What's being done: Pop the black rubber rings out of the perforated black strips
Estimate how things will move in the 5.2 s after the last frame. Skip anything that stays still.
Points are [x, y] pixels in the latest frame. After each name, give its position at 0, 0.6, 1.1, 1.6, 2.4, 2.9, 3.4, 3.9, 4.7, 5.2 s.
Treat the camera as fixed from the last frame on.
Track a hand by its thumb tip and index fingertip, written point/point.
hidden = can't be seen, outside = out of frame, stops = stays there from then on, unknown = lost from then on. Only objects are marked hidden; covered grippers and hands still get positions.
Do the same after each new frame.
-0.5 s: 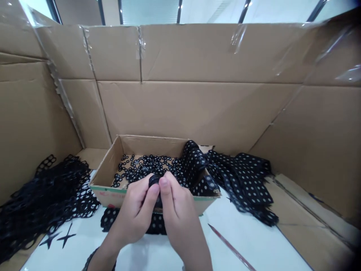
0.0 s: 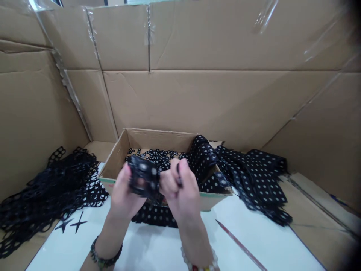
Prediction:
black perforated rubber strip: [145, 179] [147, 175] [147, 176] [114, 183] [127, 175] [148, 177] [211, 203] hidden hidden hidden
black perforated rubber strip: hidden hidden hidden hidden hidden hidden hidden hidden [150, 214] [155, 175]
left hand: [130, 166]/[140, 161] [137, 157]/[141, 169] [143, 165]/[146, 173] [95, 153]/[105, 158] [111, 152]/[117, 156] [131, 153]/[140, 163] [208, 176]/[203, 193] [122, 204]/[112, 212] [140, 210]/[144, 209] [145, 170]/[148, 168]
right hand: [183, 156]/[180, 179] [179, 157]/[173, 164] [158, 166]/[156, 182] [172, 156]/[174, 170] [152, 162]/[152, 184] [301, 171]/[283, 194] unknown

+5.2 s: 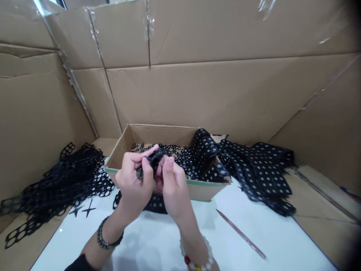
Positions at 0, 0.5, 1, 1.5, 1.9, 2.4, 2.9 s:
black perforated rubber strip: [153, 160] [153, 154] [131, 153] [143, 149] [117, 150] [127, 149] [138, 153]
left hand: [144, 156]/[147, 154] [140, 151]/[144, 156] [122, 142]/[127, 137] [130, 150]/[133, 154] [111, 146]/[109, 137] [115, 142]/[118, 141] [134, 149]/[140, 138]
right hand: [168, 159]/[157, 177] [165, 148]/[159, 159] [162, 149]/[168, 157] [151, 148]/[144, 159] [142, 155]/[140, 169] [159, 147]/[154, 161] [146, 152]/[141, 161]

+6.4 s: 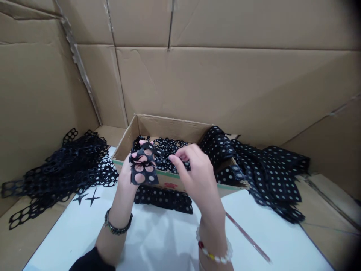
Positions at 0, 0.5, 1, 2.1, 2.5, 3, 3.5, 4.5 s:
black perforated rubber strip: [144, 164] [151, 155] [158, 159] [168, 146] [175, 150] [163, 148] [168, 156] [169, 155]
left hand: [141, 146]/[140, 141] [148, 150]/[145, 143] unknown
right hand: [171, 157]/[177, 160] [151, 165]/[166, 172] [174, 154]/[178, 171] [174, 146]/[166, 153] [181, 144]/[166, 144] [185, 143]/[177, 142] [175, 144]/[169, 154] [180, 147]/[175, 159]

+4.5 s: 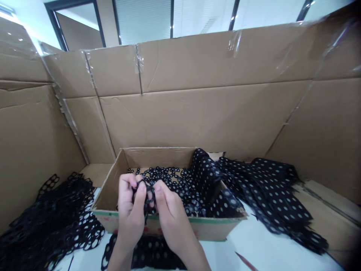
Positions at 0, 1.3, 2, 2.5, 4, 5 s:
black perforated rubber strip: [147, 197] [159, 192] [162, 210] [159, 214] [145, 217] [157, 205]
left hand: [140, 181]/[131, 187] [151, 189]/[151, 179] [157, 206]/[165, 203] [158, 201]/[166, 199] [155, 207]/[159, 197] [160, 196]/[156, 209]
right hand: [157, 185]/[155, 200] [172, 196]/[163, 191] [166, 191]/[167, 185] [159, 193]/[169, 208] [148, 190]/[157, 202] [161, 184]/[158, 202]

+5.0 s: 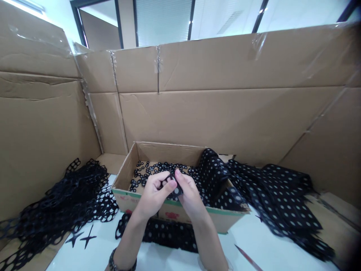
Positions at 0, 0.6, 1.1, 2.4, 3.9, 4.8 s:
black perforated rubber strip: [173, 187] [139, 179] [154, 183] [166, 189] [125, 168] [172, 199]
left hand: [176, 179]/[171, 191] [138, 158]/[135, 172] [175, 174]/[171, 184] [169, 186]/[175, 172] [117, 161]/[119, 165] [171, 187]/[174, 196]
right hand: [176, 170]/[173, 186] [197, 164]/[201, 180] [177, 170]/[173, 183] [190, 171]/[186, 168] [176, 183]/[170, 193] [173, 182]/[181, 197]

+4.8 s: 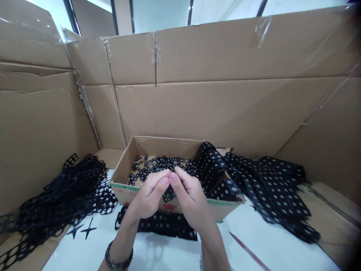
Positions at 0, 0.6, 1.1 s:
black perforated rubber strip: [169, 191] [167, 176] [170, 188]
left hand: [168, 180]/[171, 189] [155, 159]/[159, 162] [166, 169]/[166, 175]
right hand: [170, 175]/[178, 190] [182, 168]/[182, 157] [172, 171]/[170, 185]

